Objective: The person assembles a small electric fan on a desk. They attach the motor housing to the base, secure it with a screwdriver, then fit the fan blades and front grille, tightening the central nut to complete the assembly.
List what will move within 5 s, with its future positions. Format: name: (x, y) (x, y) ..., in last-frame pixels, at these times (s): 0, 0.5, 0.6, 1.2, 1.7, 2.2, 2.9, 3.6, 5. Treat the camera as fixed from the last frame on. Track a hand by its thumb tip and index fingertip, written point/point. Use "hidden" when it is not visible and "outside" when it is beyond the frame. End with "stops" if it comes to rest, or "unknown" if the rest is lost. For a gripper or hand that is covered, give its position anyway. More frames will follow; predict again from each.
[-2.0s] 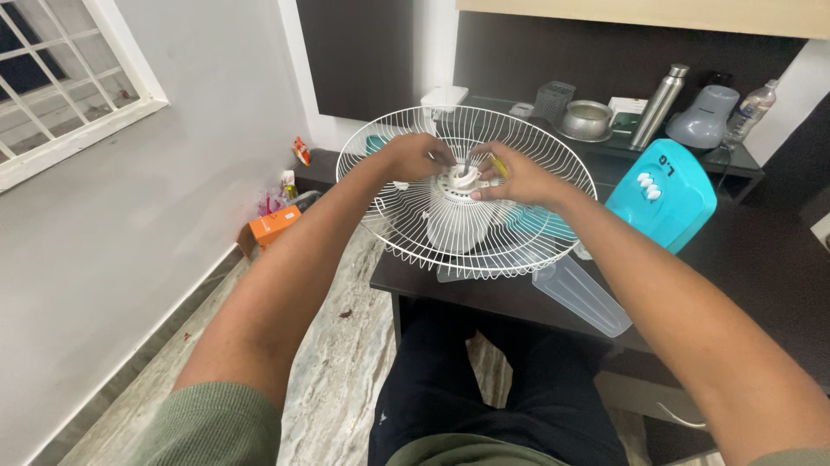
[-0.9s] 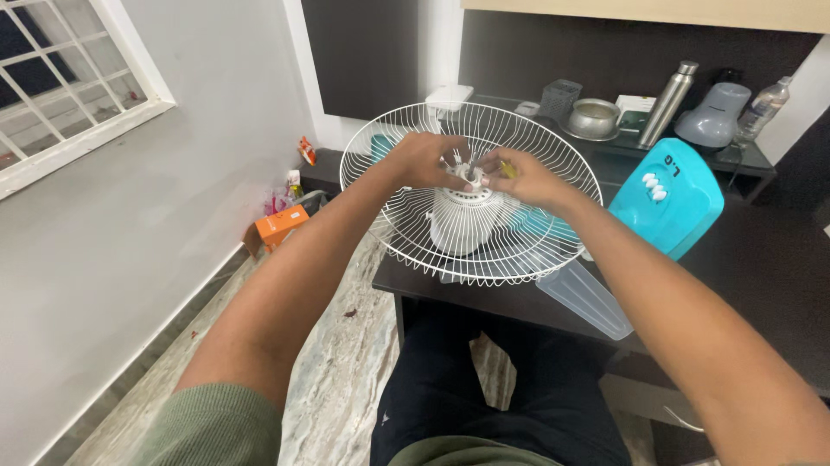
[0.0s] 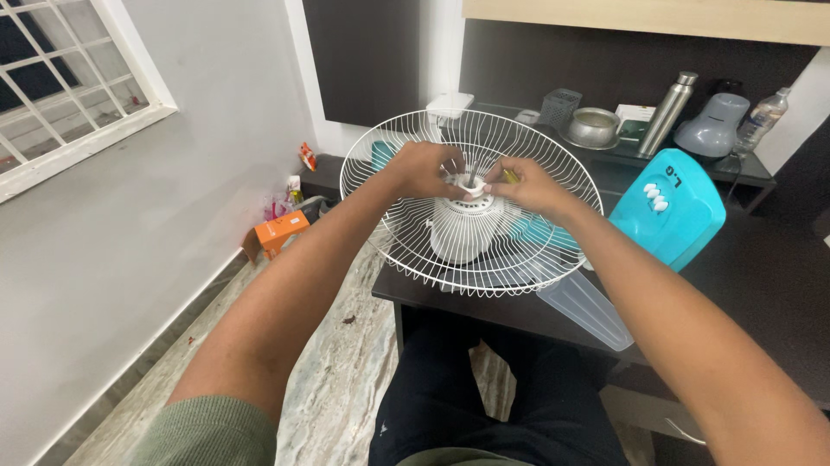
left hand: (463, 204)/(456, 173) (443, 187)/(461, 163) (447, 191)/(460, 167) (457, 205)/(458, 172) (459, 210)/(459, 173) (463, 203)/(459, 177) (453, 196)/(455, 178) (457, 194)/(465, 151) (448, 186)/(470, 153)
right hand: (487, 192)/(485, 186) (488, 189)/(480, 172) (481, 187)/(476, 173) (486, 186)/(481, 180) (481, 194)/(480, 173) (485, 199)/(485, 183) (486, 197)/(490, 192) (481, 209)/(490, 181) (476, 213)/(488, 188)

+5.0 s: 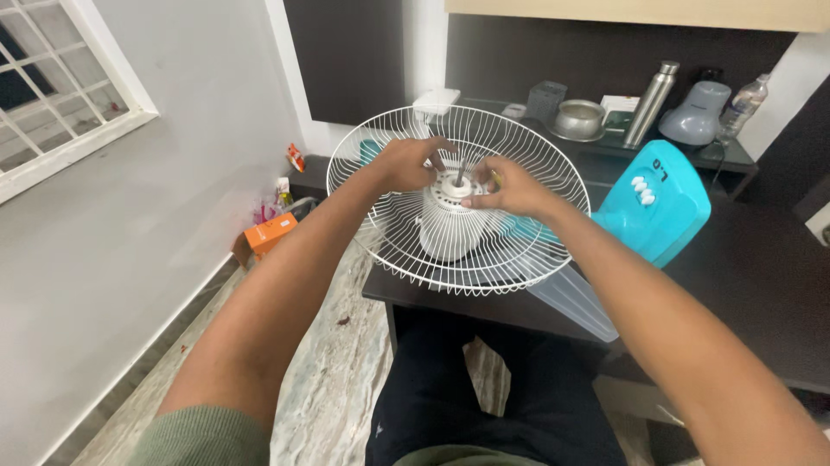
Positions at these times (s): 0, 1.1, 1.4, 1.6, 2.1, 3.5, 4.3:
left hand: (434, 183)/(454, 149) (445, 198)/(453, 147) (440, 181)/(455, 147) (444, 197)/(453, 148) (441, 191)/(457, 149) (447, 201)/(452, 148) (437, 191)/(451, 148)
right hand: (463, 210)/(474, 184) (466, 206)/(483, 187) (464, 207)/(483, 191) (467, 206)/(473, 181) (465, 206)/(472, 178) (462, 205)/(456, 176) (462, 204)/(465, 175)

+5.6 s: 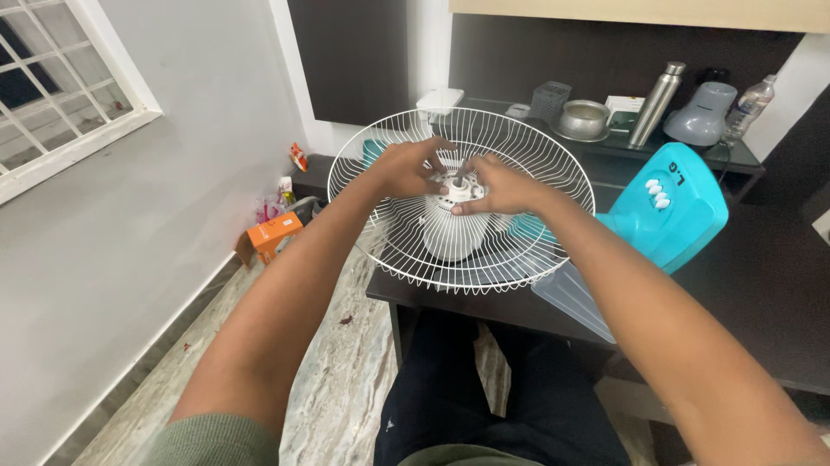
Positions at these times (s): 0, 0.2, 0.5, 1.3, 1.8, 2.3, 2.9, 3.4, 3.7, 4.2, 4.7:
teal table fan with white wire grille: (498, 224) (497, 224) (496, 225) (497, 218) (501, 224) (501, 227) (502, 229) (521, 221) stops
yellow-handled screwdriver: hidden hidden hidden hidden hidden hidden hidden (684, 237) (739, 310) (771, 355) hidden
translucent three-blade fan propeller: (541, 283) (541, 283) (541, 283) (541, 283) (541, 283) (541, 283) (541, 283) (541, 283) (541, 283) (562, 297) (583, 310)
round white plastic cap: hidden hidden hidden hidden hidden hidden hidden (594, 259) (594, 259) (605, 266) (615, 271)
left hand: (442, 199)/(452, 149) (440, 191)/(449, 147) (454, 200)/(451, 147) (449, 196)/(456, 145) (456, 206)/(460, 147) (449, 202)/(460, 150) (445, 194)/(460, 147) (499, 218)/(501, 178) (619, 368)/(626, 343) (618, 294)/(594, 286) (620, 301)/(615, 278)
right hand: (455, 216)/(463, 174) (455, 215)/(476, 185) (454, 215)/(469, 183) (457, 209)/(468, 158) (456, 217)/(456, 175) (447, 218)/(469, 162) (457, 215)/(469, 178) (686, 195)/(689, 183) (688, 286)/(689, 282) (667, 320)/(676, 312) (668, 315)/(678, 301)

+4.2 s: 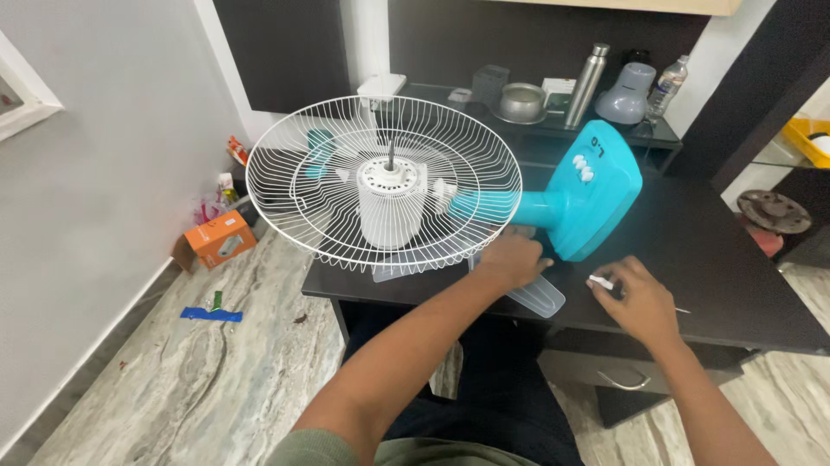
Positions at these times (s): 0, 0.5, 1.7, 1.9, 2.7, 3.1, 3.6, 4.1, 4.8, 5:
yellow-handled screwdriver: (676, 308) hidden hidden (723, 355) (668, 307) (665, 308) (669, 306) (670, 306) (613, 255) (593, 237)
translucent three-blade fan propeller: (499, 274) (516, 285) (559, 141) (451, 73) (386, 128) (390, 140) (395, 134) (397, 137) (397, 141) (394, 144)
round white plastic cap: (531, 241) (541, 245) (648, 309) (648, 309) hidden hidden hidden hidden hidden hidden
left hand: (548, 266)/(528, 261) (548, 273)/(544, 252) (507, 177)/(521, 133) (414, 112)/(425, 78) (352, 130)/(383, 114) (361, 136)/(390, 124) (362, 143)/(396, 123) (352, 141)/(403, 118) (363, 179)/(386, 111) (353, 184)/(373, 123)
right hand: (591, 286)/(598, 278) (591, 281)/(599, 268) (669, 308)/(684, 263) (615, 307)/(642, 279) (583, 274)/(594, 266) (581, 274)/(592, 266) (582, 274)/(594, 265) (582, 273)/(594, 263) (444, 232)/(448, 170) (432, 225)/(437, 166)

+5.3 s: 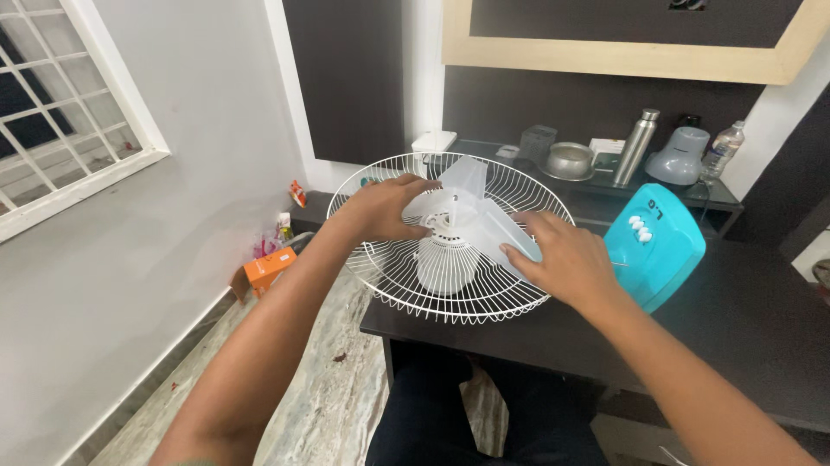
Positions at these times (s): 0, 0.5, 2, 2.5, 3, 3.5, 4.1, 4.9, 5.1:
teal table fan with white wire grille: (485, 258) (485, 258) (504, 249) (511, 247) (511, 249) (511, 255) (520, 250) (517, 269) (516, 263)
yellow-handled screwdriver: (616, 264) hidden hidden hidden hidden hidden hidden (762, 306) (755, 314)
translucent three-blade fan propeller: (456, 208) (461, 206) (507, 197) stops
left hand: (425, 238)/(437, 181) (432, 200)/(433, 178) (477, 272)/(449, 238) (476, 261)/(447, 224) (477, 259)/(448, 224) (474, 252)/(459, 219) (488, 248)/(474, 210) (489, 246)/(480, 215) (484, 244)/(473, 217)
right hand: (505, 250)/(519, 218) (568, 212)/(572, 209) (661, 239)/(670, 199) (653, 245)/(665, 203) (651, 243)/(665, 203) (692, 235)/(656, 223) (683, 291)/(660, 233) (673, 309)/(642, 263) (672, 316)/(640, 273)

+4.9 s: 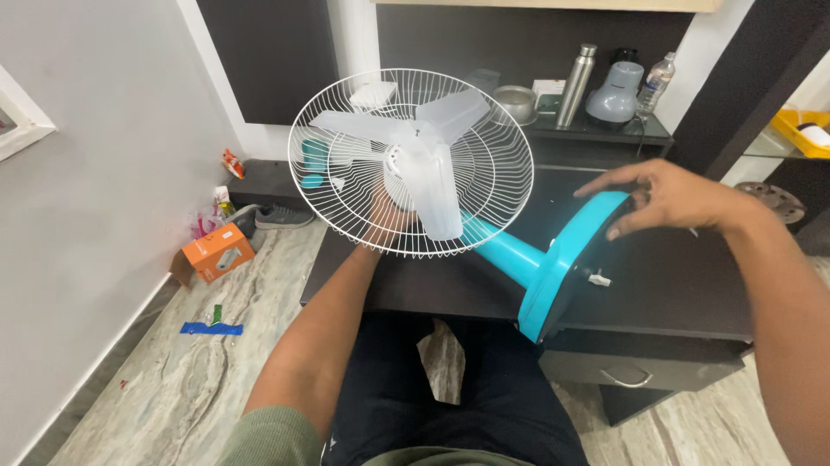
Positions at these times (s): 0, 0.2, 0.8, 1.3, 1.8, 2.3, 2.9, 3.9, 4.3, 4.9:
teal table fan with white wire grille: (460, 217) (459, 212) (443, 187) (451, 204) (457, 207) (456, 203) (472, 191) (505, 174) (494, 189) (489, 197)
yellow-handled screwdriver: (691, 229) (686, 238) hidden hidden (642, 246) hidden hidden hidden hidden hidden
left hand: (433, 196)/(422, 164) (430, 195)/(416, 167) (428, 196)/(411, 175) (439, 205)/(423, 157) (440, 207)/(420, 158) (441, 206)/(434, 162) (515, 373)/(469, 280) (396, 261)/(388, 218) (354, 193)/(372, 188) (338, 166)/(377, 172)
right hand: (612, 241)/(584, 199) (611, 248)/(581, 209) (599, 252)/(574, 217) (594, 265)/(572, 227) (615, 262)/(572, 220) (537, 204)/(523, 175) (543, 196)/(539, 189) (554, 178)/(556, 170) (489, 182)/(505, 182) (486, 217)/(492, 195)

